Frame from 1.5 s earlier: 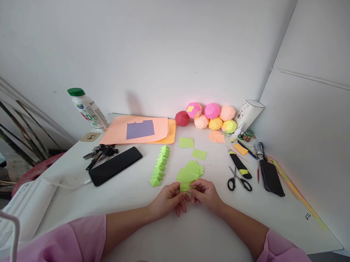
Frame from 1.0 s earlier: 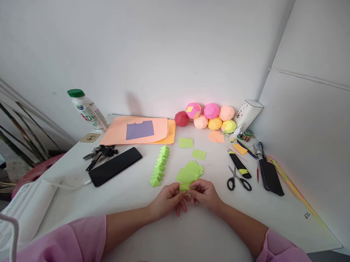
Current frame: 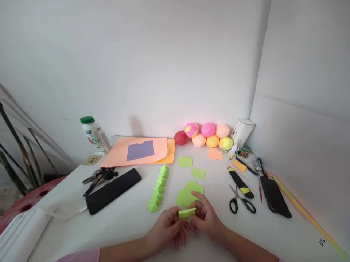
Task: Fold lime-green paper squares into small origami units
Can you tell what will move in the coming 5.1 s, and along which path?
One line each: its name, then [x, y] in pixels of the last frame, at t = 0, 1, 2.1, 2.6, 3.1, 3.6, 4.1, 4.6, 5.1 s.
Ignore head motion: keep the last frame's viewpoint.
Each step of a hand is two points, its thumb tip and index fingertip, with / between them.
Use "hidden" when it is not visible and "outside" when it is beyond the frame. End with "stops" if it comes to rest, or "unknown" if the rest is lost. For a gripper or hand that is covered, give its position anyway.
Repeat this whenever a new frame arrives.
lime-green paper square: [187, 213] [187, 217] [190, 220] [188, 217] [189, 214] [187, 214] [187, 213] [188, 224] [186, 223]
left hand: [189, 217]/[186, 222] [189, 219]/[185, 219] [191, 222]/[186, 223] [187, 219]/[183, 215] [184, 213]/[180, 214] [183, 215]/[188, 207] [186, 214]/[184, 220] [185, 220]/[180, 217] [183, 221]/[192, 211]
right hand: [189, 218]/[191, 194] [195, 224]/[188, 208] [189, 227]/[184, 213] [191, 218]/[187, 211] [193, 209]/[186, 207] [192, 216]/[186, 212] [191, 217]/[193, 218] [189, 219]/[196, 223] [188, 220]/[196, 223]

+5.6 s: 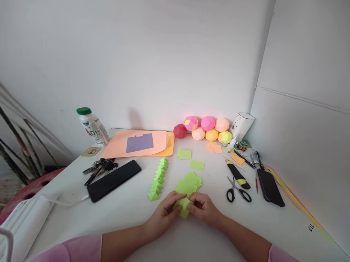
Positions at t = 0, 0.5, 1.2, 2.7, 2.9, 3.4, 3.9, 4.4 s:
left hand: [181, 207]/[188, 197] [183, 209]/[190, 197] [185, 207]/[191, 203] [186, 209]/[188, 213] [186, 208]/[187, 206] [183, 203]/[178, 207] [178, 195]/[175, 201] [183, 203]/[181, 204]
right hand: [187, 207]/[193, 210] [188, 204]/[190, 206] [188, 202]/[190, 201] [187, 207]/[186, 206] [190, 200]/[188, 202] [187, 205]/[182, 201] stops

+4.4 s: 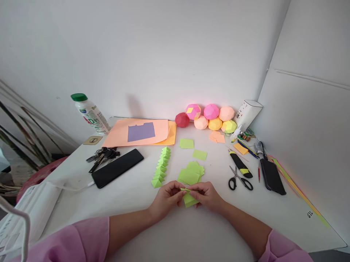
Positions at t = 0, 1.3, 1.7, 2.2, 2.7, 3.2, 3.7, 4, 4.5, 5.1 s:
left hand: [186, 190]/[185, 191] [186, 190]/[185, 192] [184, 187]/[182, 192] [180, 182]/[181, 187] [187, 191]/[185, 195] [186, 190]/[182, 196] [188, 195]/[185, 198] [185, 192]/[182, 196] [184, 191]/[182, 195] [183, 187]/[181, 193]
right hand: [190, 193]/[185, 191] [190, 193]/[185, 193] [190, 193]/[185, 192] [191, 191]/[186, 190] [189, 194]/[186, 196] [190, 192]/[191, 195] [188, 197]/[189, 198] [192, 195]/[194, 195] [190, 193]/[191, 195] [193, 192]/[196, 195]

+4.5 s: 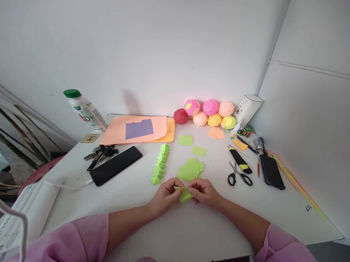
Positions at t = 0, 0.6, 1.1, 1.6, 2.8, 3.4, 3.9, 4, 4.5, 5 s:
lime-green paper square: [185, 194] [188, 194] [188, 192] [186, 187] [183, 186] [185, 188] stops
left hand: [184, 187]/[181, 191] [182, 184]/[180, 189] [184, 184]/[181, 190] [183, 183]/[182, 179] [183, 189]/[187, 175] [184, 189]/[190, 181] [186, 189]/[193, 186] [186, 190]/[194, 187] [186, 190]/[192, 192] [186, 191]/[190, 195]
right hand: [190, 190]/[190, 191] [192, 189]/[195, 191] [191, 187]/[194, 189] [192, 184]/[193, 185] [189, 191]/[188, 183] [191, 189]/[194, 189] [191, 187]/[192, 183] [191, 186]/[192, 184] stops

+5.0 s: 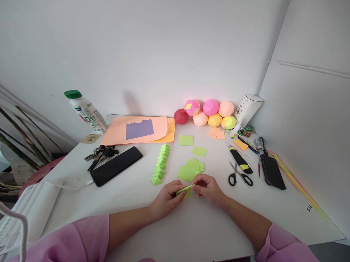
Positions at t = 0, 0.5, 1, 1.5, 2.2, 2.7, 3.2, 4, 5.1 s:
lime-green paper square: [186, 190] [185, 190] [185, 190] [183, 191] [185, 194] [185, 195] stops
left hand: [186, 191]/[190, 196] [186, 191]/[190, 196] [187, 191]/[189, 198] [187, 191]/[191, 190] [186, 189]/[186, 187] [186, 189]/[186, 191] [186, 188]/[186, 190] [185, 187]/[183, 191] [187, 189]/[184, 193]
right hand: [192, 189]/[194, 186] [192, 188]/[194, 187] [192, 187]/[194, 187] [190, 190]/[189, 190] [190, 188]/[188, 191] [190, 190]/[188, 193] [189, 190]/[186, 190] [191, 188]/[188, 191] [189, 191]/[188, 193]

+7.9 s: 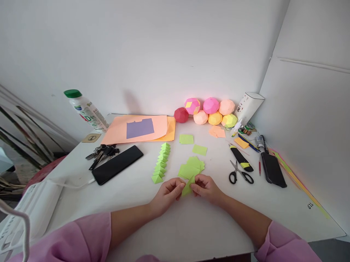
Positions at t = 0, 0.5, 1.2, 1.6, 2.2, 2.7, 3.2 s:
lime-green paper square: [188, 187] [189, 194] [189, 195] [188, 187] [189, 189] [186, 187] [186, 185]
left hand: [183, 184]/[179, 193] [187, 191]/[191, 184] [188, 192]/[185, 193] [184, 183]/[179, 185] [187, 190]/[184, 184] [185, 189]/[186, 182] [185, 190]/[189, 179]

